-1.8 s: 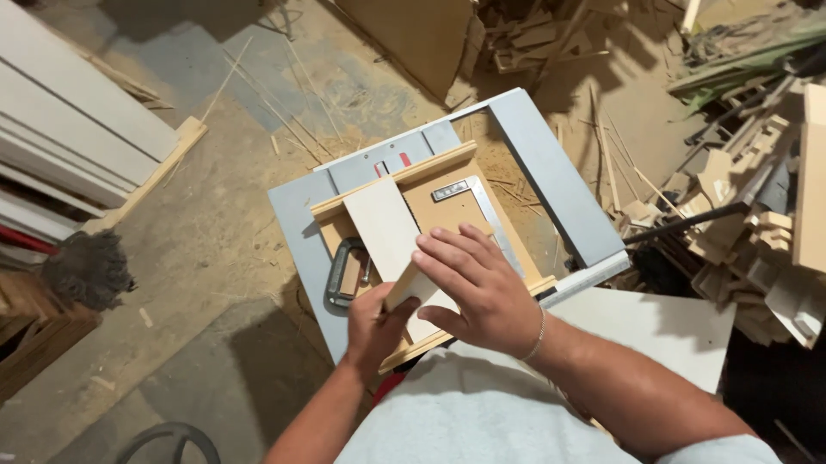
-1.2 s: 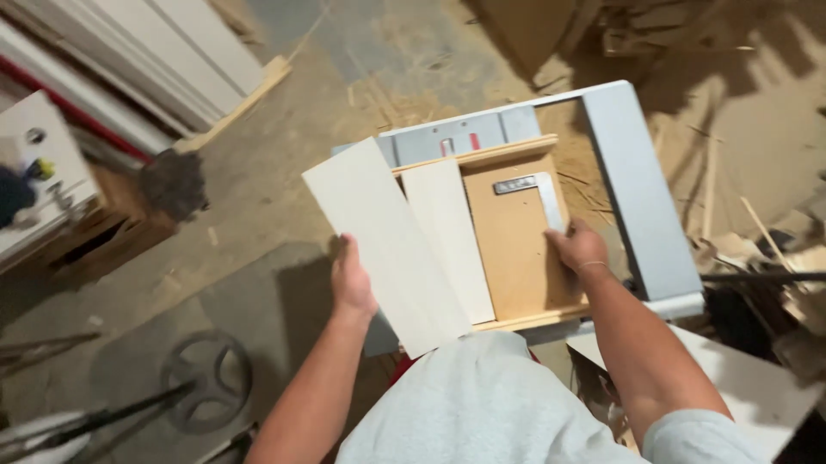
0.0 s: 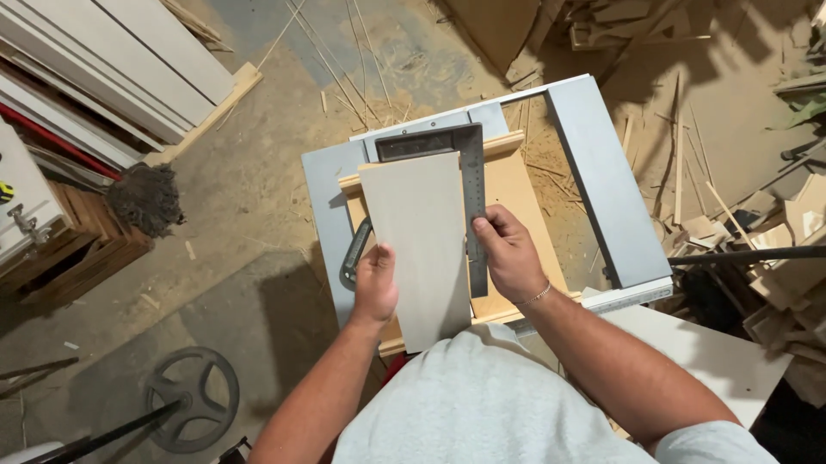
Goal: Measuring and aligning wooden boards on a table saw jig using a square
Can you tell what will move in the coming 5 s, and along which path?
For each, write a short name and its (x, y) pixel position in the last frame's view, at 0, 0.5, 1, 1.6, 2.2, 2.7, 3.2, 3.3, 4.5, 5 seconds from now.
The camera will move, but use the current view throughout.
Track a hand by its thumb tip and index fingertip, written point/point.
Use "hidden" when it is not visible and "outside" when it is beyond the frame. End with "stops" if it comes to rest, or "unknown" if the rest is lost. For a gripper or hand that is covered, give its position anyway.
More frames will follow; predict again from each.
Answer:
white-faced wooden board: (421, 247) (417, 250) (406, 244) (413, 242) (407, 241) (406, 240) (414, 239) (414, 240) (305, 231) (319, 236)
metal try square: (472, 168) (466, 166) (459, 161) (463, 157) (461, 155) (459, 155) (474, 154) (486, 147) (527, 174) (523, 202)
left hand: (383, 245)/(392, 266) (377, 245)/(385, 268) (370, 248)/(382, 265) (373, 247)/(388, 257) (368, 243)/(379, 259) (368, 245)/(379, 256) (383, 239)/(396, 241) (387, 243)/(397, 243) (273, 232)/(284, 225) (294, 248)/(299, 247)
right hand: (479, 220)/(476, 225) (473, 219)/(470, 227) (465, 217)/(464, 222) (464, 216)/(464, 222) (464, 214)/(462, 219) (464, 216)/(462, 220) (476, 215)/(474, 218) (489, 210)/(486, 214) (531, 219)/(528, 225) (529, 229)/(529, 234)

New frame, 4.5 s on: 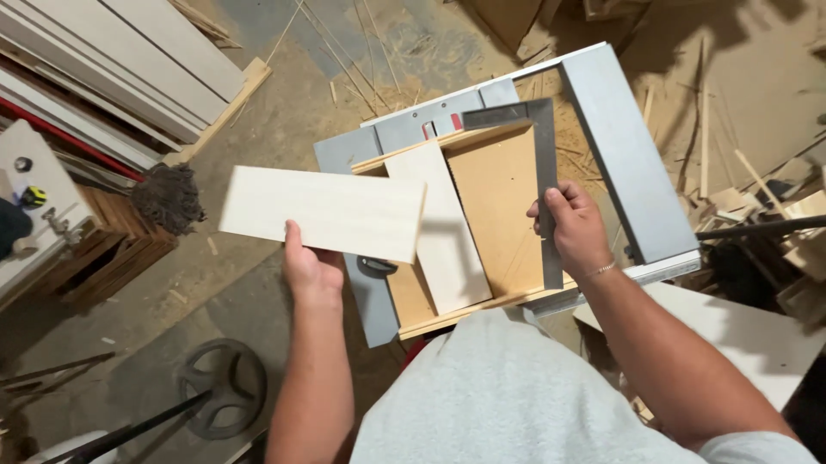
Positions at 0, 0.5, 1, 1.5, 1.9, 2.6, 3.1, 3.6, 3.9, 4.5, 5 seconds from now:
white-faced wooden board: (323, 214) (336, 219) (354, 237) (345, 250) (352, 251) (362, 244) (432, 283) (445, 279) (452, 281) stops
white-faced wooden board: (441, 228) (441, 228) (441, 228) (439, 229) (410, 210) (370, 228) (419, 275) (433, 273) (441, 272) (441, 271) (436, 276)
metal try square: (545, 144) (540, 176) (533, 179) stops
left hand: (292, 215)/(302, 209) (313, 232)/(317, 231) (335, 242)/(332, 230) (327, 258)/(328, 248) (325, 257)/(335, 248) (350, 243)/(343, 233) (372, 307)/(344, 287) (375, 307)/(352, 289) (378, 306)/(359, 291) (379, 306)/(369, 294) (371, 309)/(356, 295)
right hand: (550, 191)/(547, 197) (548, 203)/(548, 209) (508, 218)/(515, 210) (455, 230)/(463, 232) (447, 226)/(445, 219) (417, 272)/(415, 237) (456, 286)/(437, 266) (489, 282)/(470, 257) (533, 273)/(531, 234) (527, 271)/(530, 240) (527, 272)/(532, 244)

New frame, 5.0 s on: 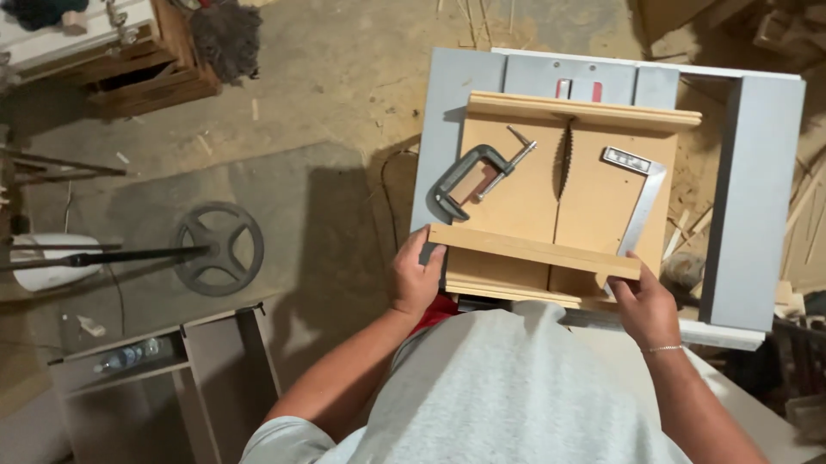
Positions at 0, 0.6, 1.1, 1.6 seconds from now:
white-faced wooden board: (534, 246) (493, 250) (454, 251) (449, 250)
left hand: (440, 246)/(431, 225) (436, 245)/(430, 228) (436, 252)/(423, 227) (437, 255)/(416, 235)
right hand: (612, 281)/(627, 255) (611, 281)/(635, 252) (607, 279)/(631, 253) (595, 279)/(608, 249)

